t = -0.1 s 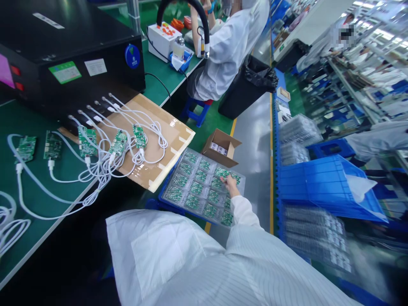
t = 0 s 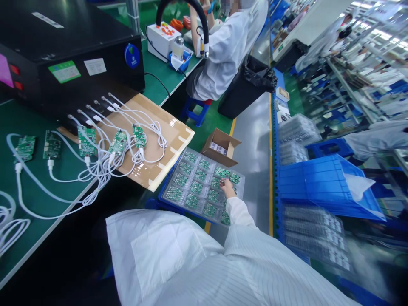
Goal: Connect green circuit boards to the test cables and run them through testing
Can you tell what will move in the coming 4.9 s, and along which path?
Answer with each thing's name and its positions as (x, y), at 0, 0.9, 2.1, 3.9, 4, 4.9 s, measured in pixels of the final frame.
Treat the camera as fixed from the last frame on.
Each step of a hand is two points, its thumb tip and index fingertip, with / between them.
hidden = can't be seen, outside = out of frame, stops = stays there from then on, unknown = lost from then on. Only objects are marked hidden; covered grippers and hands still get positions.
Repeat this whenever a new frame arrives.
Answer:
right hand: (221, 172)/(222, 174) (175, 206)/(176, 203) outside unknown

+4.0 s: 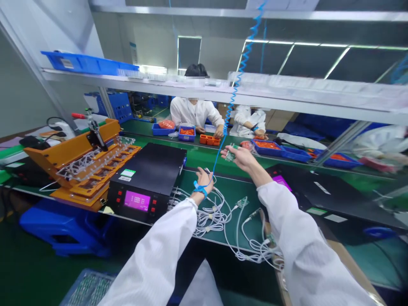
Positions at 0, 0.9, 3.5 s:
green circuit board: (230, 154) (176, 50) hidden
left hand: (214, 172)/(210, 170) (162, 161)/(166, 159) (169, 162)/(168, 159)
right hand: (229, 144)/(230, 144) (179, 49)/(183, 45) unknown

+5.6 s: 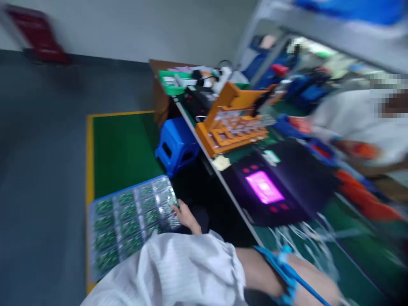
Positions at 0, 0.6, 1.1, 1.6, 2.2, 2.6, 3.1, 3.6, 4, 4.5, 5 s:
bunch of green circuit boards: (175, 206) outside outside (396, 236) (364, 216) (374, 207) (396, 215) (394, 214) (391, 216) (393, 215) (402, 219)
white test cable: (312, 238) (312, 238) (312, 238) (312, 238) (320, 235) (349, 243) (350, 244) (353, 245) (353, 244) (348, 242) (352, 243)
right hand: (167, 203)/(167, 203) outside outside (389, 244)/(392, 244) (344, 220)/(347, 225) (401, 235)/(375, 229) outside/(379, 231) outside/(385, 235) outside/(387, 236) outside/(388, 237) outside/(389, 235)

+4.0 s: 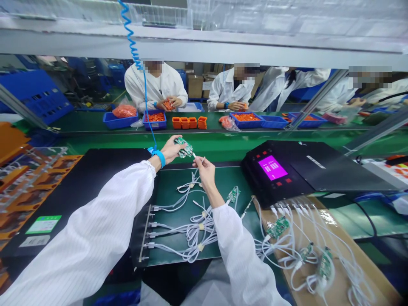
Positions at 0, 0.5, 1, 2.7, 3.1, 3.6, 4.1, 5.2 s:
bunch of green circuit boards: (184, 148) (184, 147) (185, 147) (184, 152) (188, 158) (186, 159) (192, 151) (198, 163)
green circuit board: hidden hidden hidden (191, 146) (193, 145) (193, 150) (185, 166) hidden
left hand: (187, 145)/(184, 136) (189, 145)/(184, 135) (190, 146)/(186, 135) (180, 145)/(180, 143) (191, 148)/(191, 151) (192, 147)/(187, 152) (195, 153)/(197, 150) (197, 162)/(199, 163)
right hand: (195, 156)/(195, 158) (196, 159)/(196, 158) (195, 157)/(194, 157) (197, 160)/(198, 160) (198, 161)/(198, 160) (197, 161)/(197, 162) (206, 164)/(203, 168) (201, 166)/(200, 166)

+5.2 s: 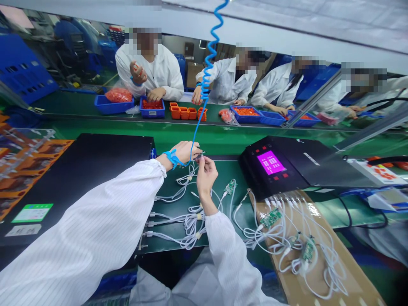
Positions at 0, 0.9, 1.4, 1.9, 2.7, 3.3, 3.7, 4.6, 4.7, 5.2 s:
bunch of green circuit boards: (198, 155) (198, 154) (199, 155) (199, 154) (200, 153) (161, 124) (165, 124) (174, 128) (180, 133) (183, 163)
left hand: (198, 154)/(199, 155) (197, 154)/(198, 154) (196, 155)/(195, 157) (196, 154)/(197, 156) (196, 155)/(197, 155) (154, 110)/(155, 110) (159, 112)/(160, 111) (171, 112)/(170, 119) (180, 119)/(178, 125) (188, 160)/(189, 156)
right hand: (202, 158)/(201, 158) (201, 155)/(201, 157) (202, 156)/(200, 157) (203, 156)/(201, 156) (205, 155)/(203, 156) (166, 165)/(166, 164) (163, 201)/(161, 190) (187, 179)/(187, 174) (198, 176)/(197, 172) (208, 173)/(209, 176)

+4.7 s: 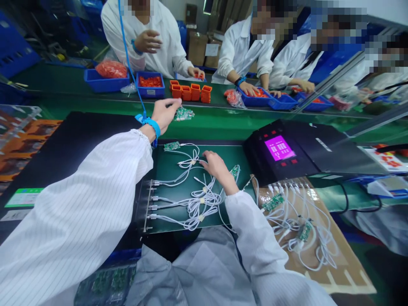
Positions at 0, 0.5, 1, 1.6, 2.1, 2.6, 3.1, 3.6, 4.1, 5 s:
bunch of green circuit boards: (184, 114) (186, 148) (190, 140) (192, 135) (193, 136) (194, 136) (193, 135) (193, 139) stops
green circuit board: hidden hidden (206, 138) (211, 135) (217, 135) (219, 135) (218, 134) (217, 138) stops
left hand: (184, 98)/(181, 104) (191, 144)/(193, 141) (202, 137)/(197, 130) (205, 133)/(198, 126) (211, 133)/(205, 127) (211, 133)/(206, 127) (210, 133)/(205, 127) (211, 137)/(206, 130) (210, 137)/(202, 131) (204, 138)/(200, 133)
right hand: (201, 162)/(200, 157) (213, 158)/(213, 161) (223, 155)/(220, 154) (221, 151)/(218, 143) (220, 148)/(215, 151) (221, 147)/(215, 150) (221, 146)/(214, 149) (219, 147)/(213, 150) (218, 145)/(213, 149) (183, 176)/(180, 180)

